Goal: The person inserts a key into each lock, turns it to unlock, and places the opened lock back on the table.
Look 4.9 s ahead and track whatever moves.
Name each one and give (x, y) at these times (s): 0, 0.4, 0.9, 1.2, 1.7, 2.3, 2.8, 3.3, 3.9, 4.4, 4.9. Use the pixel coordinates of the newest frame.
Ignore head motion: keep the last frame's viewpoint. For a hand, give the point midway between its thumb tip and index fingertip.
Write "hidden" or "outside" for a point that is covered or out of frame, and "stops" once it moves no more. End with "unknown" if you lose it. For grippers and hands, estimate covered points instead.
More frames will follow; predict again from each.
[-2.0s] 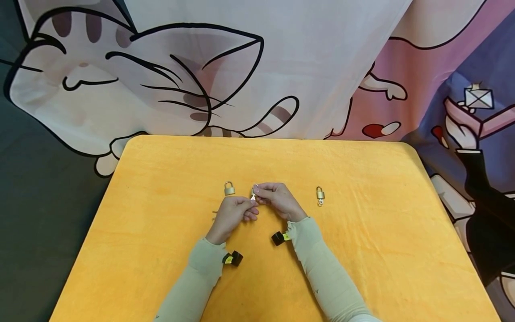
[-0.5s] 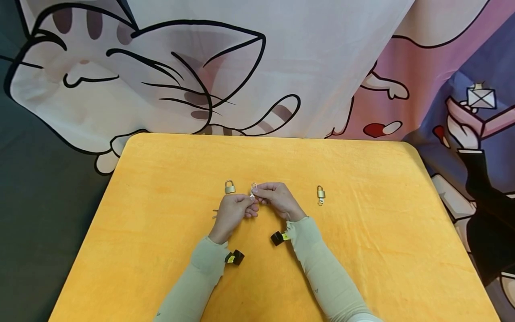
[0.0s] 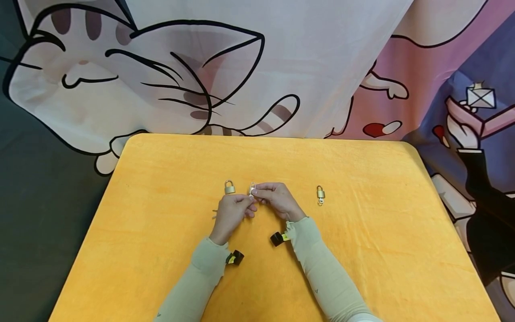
left hand: (254, 201) (254, 201) (253, 201) (253, 202) (252, 205) (253, 202) (254, 203) (255, 209) (247, 205) (230, 203) (220, 206)

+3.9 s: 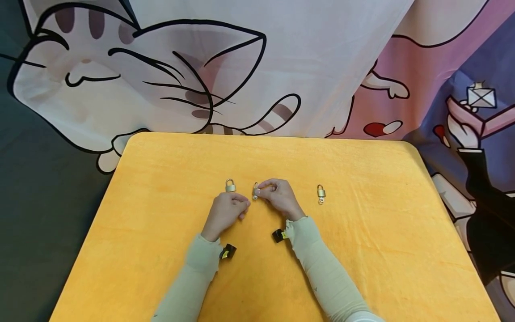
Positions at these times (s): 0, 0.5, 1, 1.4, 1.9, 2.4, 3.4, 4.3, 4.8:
small silver key: (255, 197) (258, 193) (261, 192) (262, 191) (264, 191) (265, 191) hidden hidden hidden
bunch of silver keys: (219, 210) (219, 210) (219, 210) (219, 210) (225, 208) (231, 206) (230, 198) stops
left hand: (248, 204) (231, 202) (221, 204) (217, 204) (224, 211) (224, 210) (226, 194) stops
right hand: (255, 191) (259, 188) (261, 188) (262, 183) (237, 187) (228, 189) (234, 181) (233, 187) (233, 187)

